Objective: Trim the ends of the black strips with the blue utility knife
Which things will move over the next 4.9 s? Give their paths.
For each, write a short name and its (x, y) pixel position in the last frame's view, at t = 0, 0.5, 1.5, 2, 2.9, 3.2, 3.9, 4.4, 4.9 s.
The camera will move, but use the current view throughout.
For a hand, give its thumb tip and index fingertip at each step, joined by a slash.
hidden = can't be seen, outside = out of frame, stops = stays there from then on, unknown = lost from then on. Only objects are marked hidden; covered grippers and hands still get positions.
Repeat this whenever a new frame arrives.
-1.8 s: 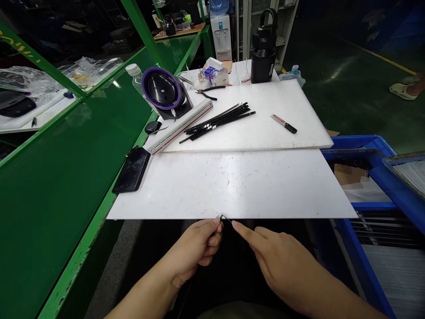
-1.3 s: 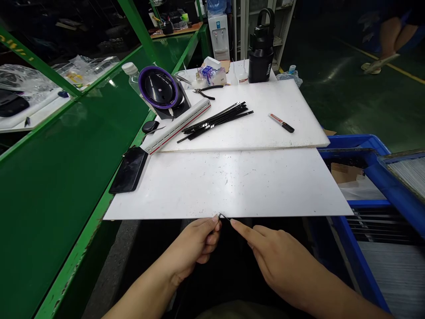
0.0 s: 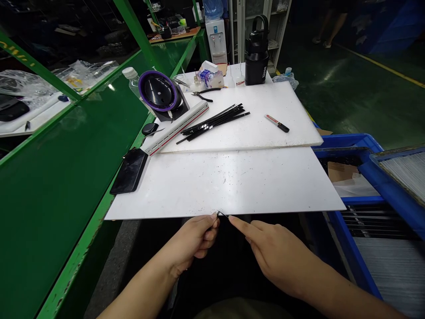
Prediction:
blue utility knife: (226, 216) (228, 215) (230, 216) (230, 217) (232, 214) (243, 206) (245, 207) (247, 181) (253, 186)
black plastic strip: (195, 259) (195, 262) (199, 261) (199, 260) (197, 254) (194, 256) (196, 262) (209, 230) (154, 278)
left hand: (217, 214)/(215, 228) (219, 216)/(217, 230) (222, 216)/(228, 224) (225, 215)/(228, 226) (220, 216)/(227, 224) (217, 219)/(226, 228) (221, 222)/(223, 230) (219, 227)/(219, 220) (222, 229)/(225, 222)
right hand: (254, 241)/(230, 219) (258, 241)/(232, 218) (258, 240)/(234, 217) (260, 242)/(234, 219) (259, 238)/(237, 216) (269, 234)/(244, 206) (265, 234)/(245, 201) (251, 187)/(244, 169) (236, 229)/(226, 219)

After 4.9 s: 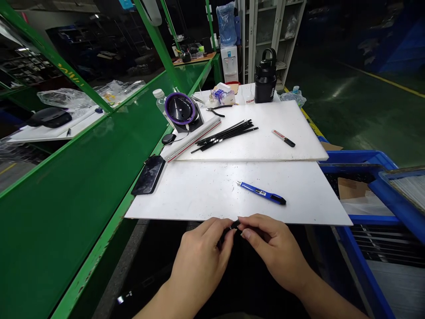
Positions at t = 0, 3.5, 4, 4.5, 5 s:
black plastic strip: (174, 266) (230, 185) (224, 197) stops
white model train shell with red stripe: (193, 138) (229, 183) (223, 195) stops
left hand: (232, 231)/(235, 225) (166, 205)/(169, 194) unknown
right hand: (244, 232)/(235, 222) (290, 182)/(323, 162) (302, 180)/(291, 166) (305, 181)/(292, 165) (307, 180)/(295, 174)

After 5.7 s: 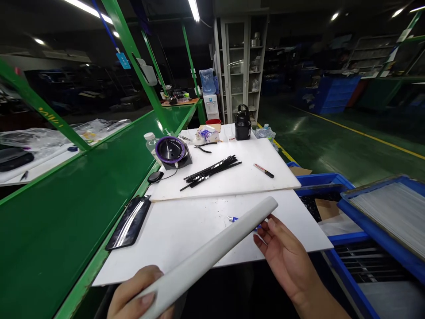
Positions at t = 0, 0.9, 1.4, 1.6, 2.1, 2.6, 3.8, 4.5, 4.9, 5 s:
blue utility knife: (235, 220) (235, 220) (235, 220) (235, 220) (235, 220) (247, 223) (242, 260) (242, 263) (250, 259) (249, 260)
black plastic strip: hidden (274, 265) (270, 259) (247, 261) (225, 280) (182, 315) outside outside (220, 318) (220, 316)
white model train shell with red stripe: (209, 254) (180, 202) (170, 184) stops
right hand: (270, 219)/(266, 214) (276, 234)/(267, 227) (269, 237)/(262, 232) (245, 235)/(243, 234) (233, 249)/(227, 248) (256, 232)/(250, 218) (270, 295)/(244, 267) (279, 307)/(244, 270) (274, 289)/(249, 263) (273, 290)/(248, 265)

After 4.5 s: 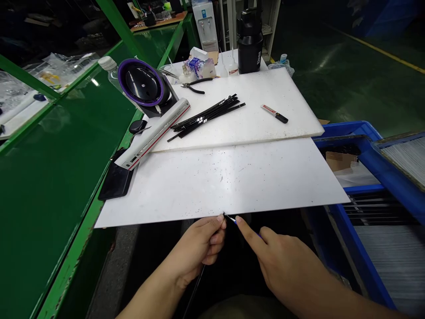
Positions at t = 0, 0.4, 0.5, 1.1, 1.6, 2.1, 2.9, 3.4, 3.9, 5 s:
blue utility knife: (233, 220) (241, 220) (241, 221) (239, 219) (237, 218) (239, 217) (239, 219) (243, 216) (238, 220) (260, 189)
black plastic strip: (201, 271) (208, 263) (208, 261) (204, 266) (203, 268) (202, 269) (206, 257) (209, 264) (210, 268) (204, 272)
left hand: (224, 215)/(223, 230) (222, 218)/(232, 229) (222, 217)/(231, 228) (226, 217)/(224, 231) (226, 215)/(223, 231) (222, 219)/(225, 231) (224, 214)/(228, 228) (227, 220)/(233, 227) stops
right hand: (270, 251)/(237, 221) (268, 241)/(243, 217) (267, 241)/(241, 218) (264, 238)/(237, 217) (264, 242)/(238, 220) (268, 244)/(241, 217) (266, 239)/(240, 217) (269, 239)/(244, 215) (266, 242)/(240, 219) (277, 211)/(262, 182)

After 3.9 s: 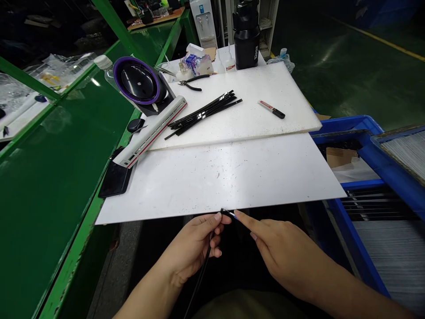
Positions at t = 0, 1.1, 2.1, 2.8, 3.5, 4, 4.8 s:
blue utility knife: (233, 215) (254, 184) (262, 182) stops
black plastic strip: (205, 261) (199, 266) (208, 254) (160, 278) (148, 283) (151, 285) (153, 278)
left hand: (223, 214)/(230, 221) (218, 216)/(227, 222) (227, 237)/(236, 213) (222, 250)/(228, 210) (214, 246)/(213, 203) (214, 232)/(208, 196) (216, 230)/(211, 194)
right hand: (260, 237)/(236, 215) (271, 206)/(255, 177) (243, 264)/(221, 222) (234, 270)/(215, 230) (234, 236)/(228, 234) (233, 228)/(227, 218) (226, 230)/(226, 218)

